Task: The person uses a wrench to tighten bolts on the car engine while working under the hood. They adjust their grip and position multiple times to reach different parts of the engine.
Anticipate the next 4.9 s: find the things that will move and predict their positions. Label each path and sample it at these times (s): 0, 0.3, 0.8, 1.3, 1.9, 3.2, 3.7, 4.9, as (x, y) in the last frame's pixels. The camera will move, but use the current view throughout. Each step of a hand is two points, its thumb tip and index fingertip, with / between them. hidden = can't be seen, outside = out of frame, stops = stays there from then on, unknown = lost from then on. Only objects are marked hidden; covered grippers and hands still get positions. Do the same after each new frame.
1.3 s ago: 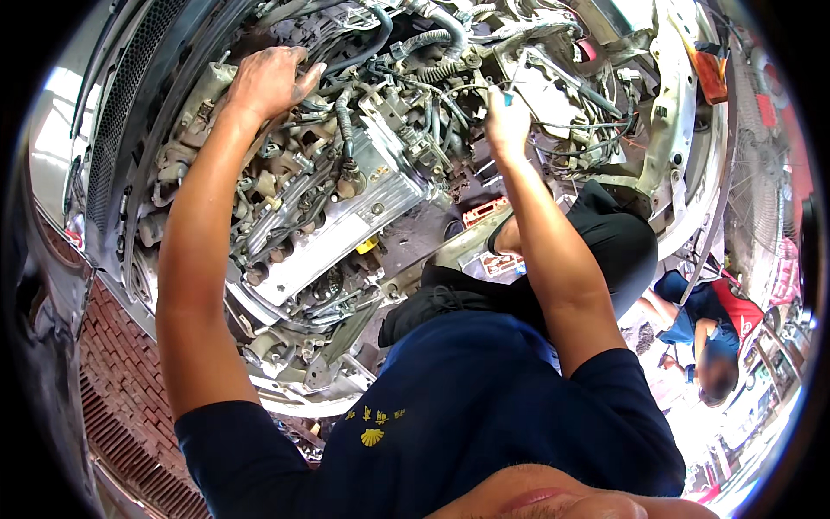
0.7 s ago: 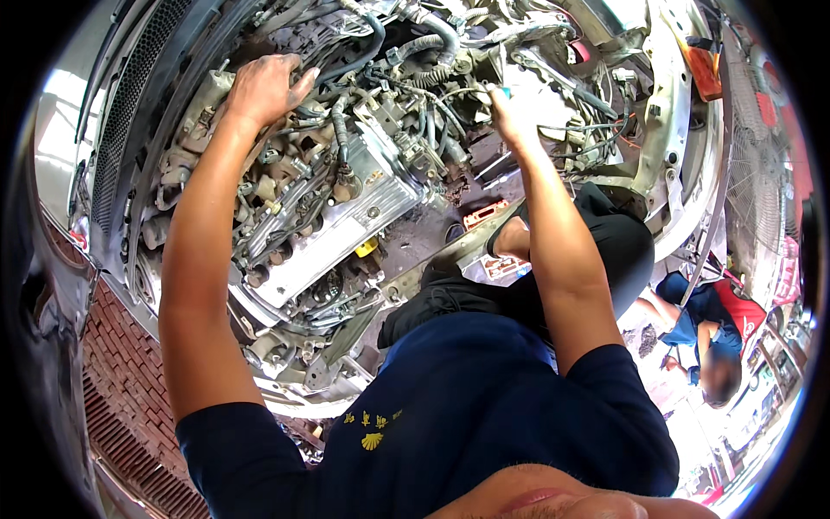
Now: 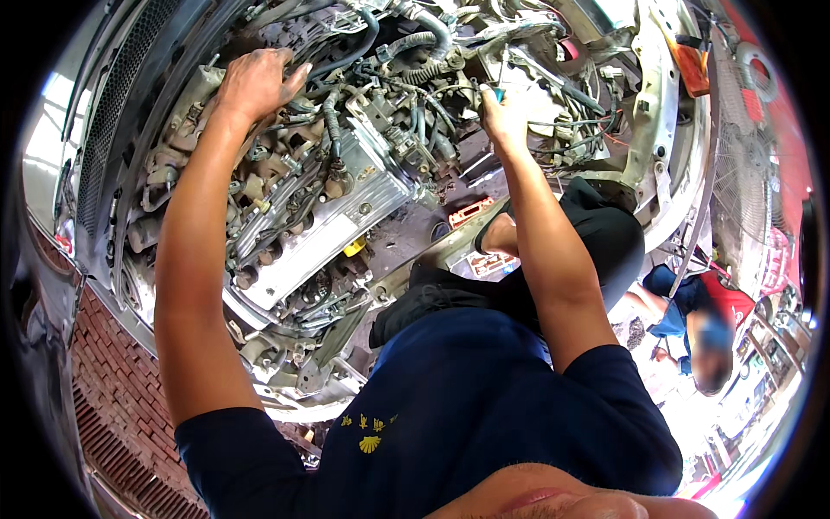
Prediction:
teal-handled screwdriver: (499, 93) (518, 119) (521, 109) (534, 93) (542, 94) stops
left hand: (306, 64)/(285, 58) (305, 61)/(283, 59) (307, 62)/(286, 58) (296, 59)/(286, 64) (298, 69)/(292, 62) (288, 74)/(287, 69) stops
right hand: (482, 89)/(488, 101) (503, 114)/(500, 119) (503, 113)/(508, 112) (523, 107)/(548, 89) (476, 114)/(483, 81) (443, 187)/(445, 162) stops

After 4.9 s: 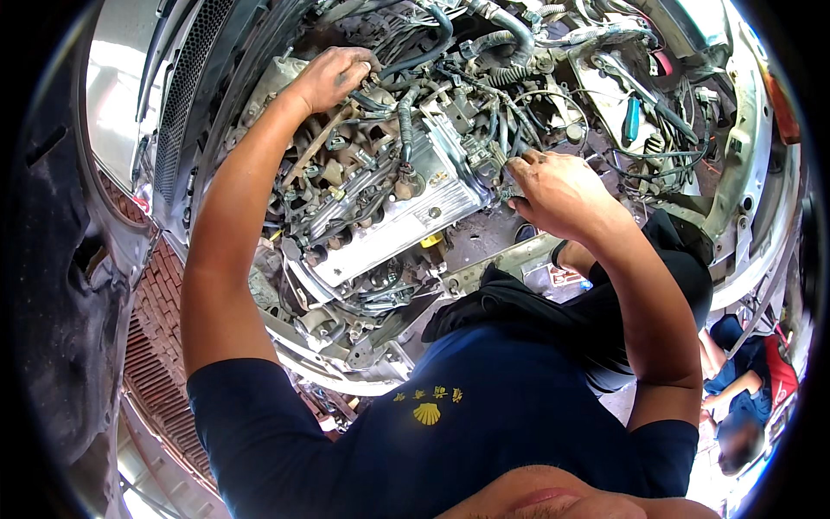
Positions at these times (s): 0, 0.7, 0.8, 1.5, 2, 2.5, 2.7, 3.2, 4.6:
left hand: (368, 66)/(372, 64) (371, 66)/(370, 59) (373, 66)/(370, 56) (364, 67)/(360, 63) (361, 65)/(355, 65) (364, 64)/(351, 60) (367, 66)/(357, 60) (371, 71)/(362, 65) (374, 57)/(364, 51)
right hand: (517, 200)/(523, 173) (518, 203)/(524, 175) (518, 203)/(524, 174) (518, 193)/(522, 187) (512, 176)/(523, 164) (504, 170)/(526, 157) (507, 172)/(526, 157) (507, 170)/(529, 151) (519, 173)/(539, 149)

